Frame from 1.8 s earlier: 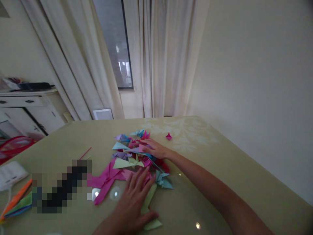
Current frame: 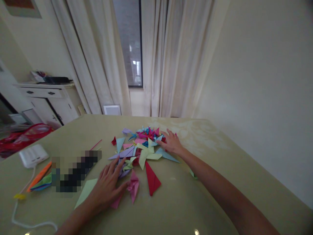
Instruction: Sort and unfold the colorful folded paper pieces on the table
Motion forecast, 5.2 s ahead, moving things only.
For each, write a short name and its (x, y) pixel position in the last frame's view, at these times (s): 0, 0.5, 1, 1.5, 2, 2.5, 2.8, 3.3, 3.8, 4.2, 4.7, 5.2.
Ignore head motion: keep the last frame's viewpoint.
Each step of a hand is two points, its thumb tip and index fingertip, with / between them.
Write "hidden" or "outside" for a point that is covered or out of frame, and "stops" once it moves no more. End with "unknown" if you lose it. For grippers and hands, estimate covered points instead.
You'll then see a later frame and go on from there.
light green paper pinwheel: (147, 155) (148, 155) (141, 154) (154, 154) (154, 144) (155, 144) (155, 144) (160, 142) (165, 139) (166, 141) (174, 133) (195, 120)
light green folded paper plane: (86, 193) (79, 205) (97, 192) (129, 170) (140, 163) (152, 156) (152, 156) (143, 163) (149, 170) (151, 173) (154, 171) (154, 171)
pink folded paper plane: (116, 202) (98, 198) (132, 190) (145, 177) (157, 163) (170, 149) stops
lavender folded paper plane: (124, 153) (127, 155) (119, 161) (118, 164) (122, 161) (122, 161) (122, 161) (125, 164) (121, 164) (122, 156) stops
red folded paper plane: (152, 179) (153, 180) (175, 177) (173, 177) (170, 168) (167, 159) (167, 159) (169, 159) (170, 159) (172, 155) (177, 150) (177, 150)
lavender paper flower: hidden hidden (153, 169) (159, 173) (167, 147) (153, 131) (137, 142) (145, 142) hidden hidden hidden (175, 141)
pink paper lily: (134, 186) (139, 189) (156, 187) (161, 190) (156, 160) (152, 137) (137, 149) (146, 153) (140, 153) stops
left hand: (126, 179)/(125, 158) (141, 194)/(140, 165) (136, 194)/(138, 169) (161, 209)/(159, 170) (166, 158)/(169, 143) (158, 136)/(154, 126) (137, 131)/(129, 124) (143, 150)/(145, 137) (138, 137)/(130, 128) (157, 165)/(158, 142) (154, 143)/(154, 135) (150, 138)/(147, 130)
right hand: (156, 142)/(160, 131) (146, 145)/(151, 133) (162, 152)/(162, 136) (175, 189)/(173, 158) (170, 154)/(167, 150) (173, 148)/(170, 148) (172, 149)/(170, 146) (162, 170)/(163, 146) (162, 176)/(161, 148) (163, 167)/(162, 150) (169, 163)/(168, 148) (193, 132)/(196, 125)

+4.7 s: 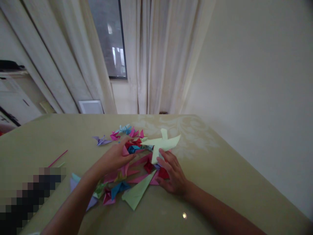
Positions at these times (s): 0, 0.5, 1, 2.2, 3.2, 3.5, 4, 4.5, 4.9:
light green paper pinwheel: (162, 144) (187, 121) (185, 133) stops
light green folded paper plane: (137, 193) (137, 193) (137, 193) (142, 194) (180, 142) (179, 148) (167, 144) (167, 144) (169, 150)
pink folded paper plane: (142, 159) (142, 159) (142, 159) (145, 160) (161, 156) (176, 154) (174, 153) (171, 153) (167, 150)
left hand: (138, 154)/(138, 141) (131, 148)/(128, 136) (129, 147)/(129, 144) (134, 165)/(134, 159) (154, 158)/(156, 156) (154, 155)/(159, 150) (146, 146)/(151, 139) (145, 144)/(147, 140) (146, 148)/(148, 147)
right hand: (157, 179)/(156, 160) (185, 134)/(188, 125) (184, 139)/(188, 131) (150, 196)/(150, 185) (169, 149)/(167, 150) (168, 152)/(168, 151) (172, 146)/(170, 143) (175, 143)/(180, 136) (170, 151)/(170, 143)

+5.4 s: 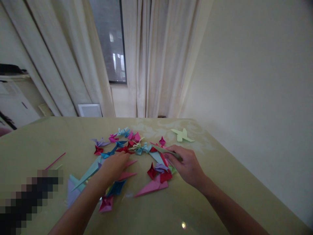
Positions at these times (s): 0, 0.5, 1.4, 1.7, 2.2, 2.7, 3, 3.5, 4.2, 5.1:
pink folded paper plane: (132, 163) (135, 157) (158, 156) (157, 155) (164, 154) (161, 160) (162, 157) (158, 153) (159, 157) hidden
left hand: (127, 162)/(129, 160) (131, 156)/(131, 157) (151, 156)/(151, 159) (157, 157)/(153, 160) (166, 164)/(164, 164) (164, 163)/(159, 151) (161, 157)/(163, 158) (152, 149)/(154, 141) (151, 152)/(152, 140) (155, 156)/(156, 143)
right hand: (165, 154)/(162, 155) (166, 153)/(165, 155) (166, 155)/(162, 153) (166, 160)/(167, 160) (163, 164)/(167, 166) (163, 171)/(161, 170) (166, 168)/(159, 162) (169, 164)/(162, 156) (168, 165)/(162, 157) (167, 168)/(161, 161)

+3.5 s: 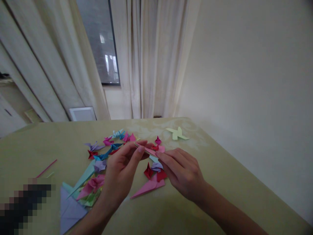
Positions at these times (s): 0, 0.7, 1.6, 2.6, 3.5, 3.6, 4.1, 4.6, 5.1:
pink folded paper plane: (151, 151) (152, 155) hidden hidden hidden hidden hidden (165, 160) (166, 160)
pink folded paper plane: (150, 186) (150, 186) (150, 186) (150, 186) (150, 186) (150, 186) (150, 186) (155, 184) (158, 186)
left hand: (145, 147)/(147, 140) (145, 151)/(144, 139) (148, 154)/(149, 141) (147, 158)/(152, 149) (147, 158)/(154, 151) (147, 158)/(155, 153) (149, 157)/(153, 154) (144, 199)/(148, 184) (144, 185)/(147, 184)
right hand: (163, 161)/(155, 154) (161, 162)/(156, 155) (160, 165)/(154, 159) (160, 168)/(154, 161) (159, 169)/(153, 161) (159, 169)/(154, 161) (161, 168)/(155, 162) (168, 157)/(163, 154) (168, 157)/(163, 153)

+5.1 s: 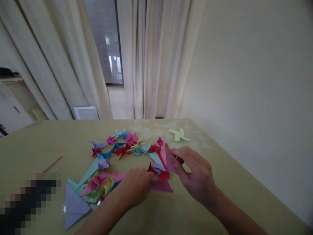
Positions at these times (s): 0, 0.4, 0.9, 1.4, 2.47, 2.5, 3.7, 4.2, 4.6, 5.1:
pink folded paper plane: (170, 160) (169, 166) (170, 174) (171, 175) (174, 185) (175, 188) hidden hidden hidden hidden
pink folded paper plane: (160, 186) (160, 182) (161, 177) (162, 178) (165, 179) (166, 181) (154, 151) (153, 151) (153, 153) (155, 157)
left hand: (146, 184)/(149, 184) (156, 170)/(159, 167) (158, 160)/(157, 144) (156, 160)/(160, 143) (158, 160)/(161, 158) (158, 160)/(160, 159) (153, 149)/(155, 144) (151, 147)/(151, 139) (148, 145)/(150, 143) (151, 146)/(154, 146)
right hand: (172, 157)/(167, 153) (167, 159)/(160, 157) (164, 164)/(157, 163) (166, 163)/(158, 161) (167, 165)/(159, 165) (166, 165)/(158, 165) (169, 167)/(162, 156) (173, 166)/(163, 158) (171, 164)/(165, 158) (163, 169)/(162, 158)

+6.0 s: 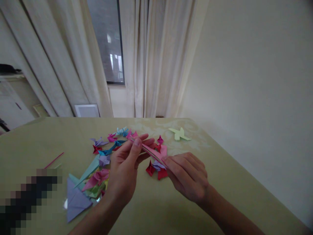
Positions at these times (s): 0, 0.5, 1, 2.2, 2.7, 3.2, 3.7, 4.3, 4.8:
pink folded paper plane: (155, 154) (150, 156) (152, 158) (172, 151) (202, 202) (224, 226) stops
lavender paper flower: (158, 166) (158, 166) (158, 166) (158, 166) (157, 169) (157, 170) (147, 181) (142, 179) (158, 192)
green paper flower: hidden hidden hidden (170, 166) (170, 166) (170, 166) (173, 172) (182, 174) (192, 175)
left hand: (141, 139)/(147, 136) (136, 137)/(145, 136) (136, 136)/(142, 135) (140, 146)/(143, 142) (161, 173)/(160, 160) (157, 171)/(154, 168) (146, 177)/(144, 176) (139, 174)/(140, 170) (153, 183)/(154, 180)
right hand: (168, 165)/(162, 161) (166, 167)/(161, 163) (165, 169)/(160, 164) (187, 153)/(182, 152) (203, 193)/(204, 195) (187, 175)/(182, 166) (173, 175)/(172, 168) (171, 172)/(172, 162) (159, 184)/(157, 182)

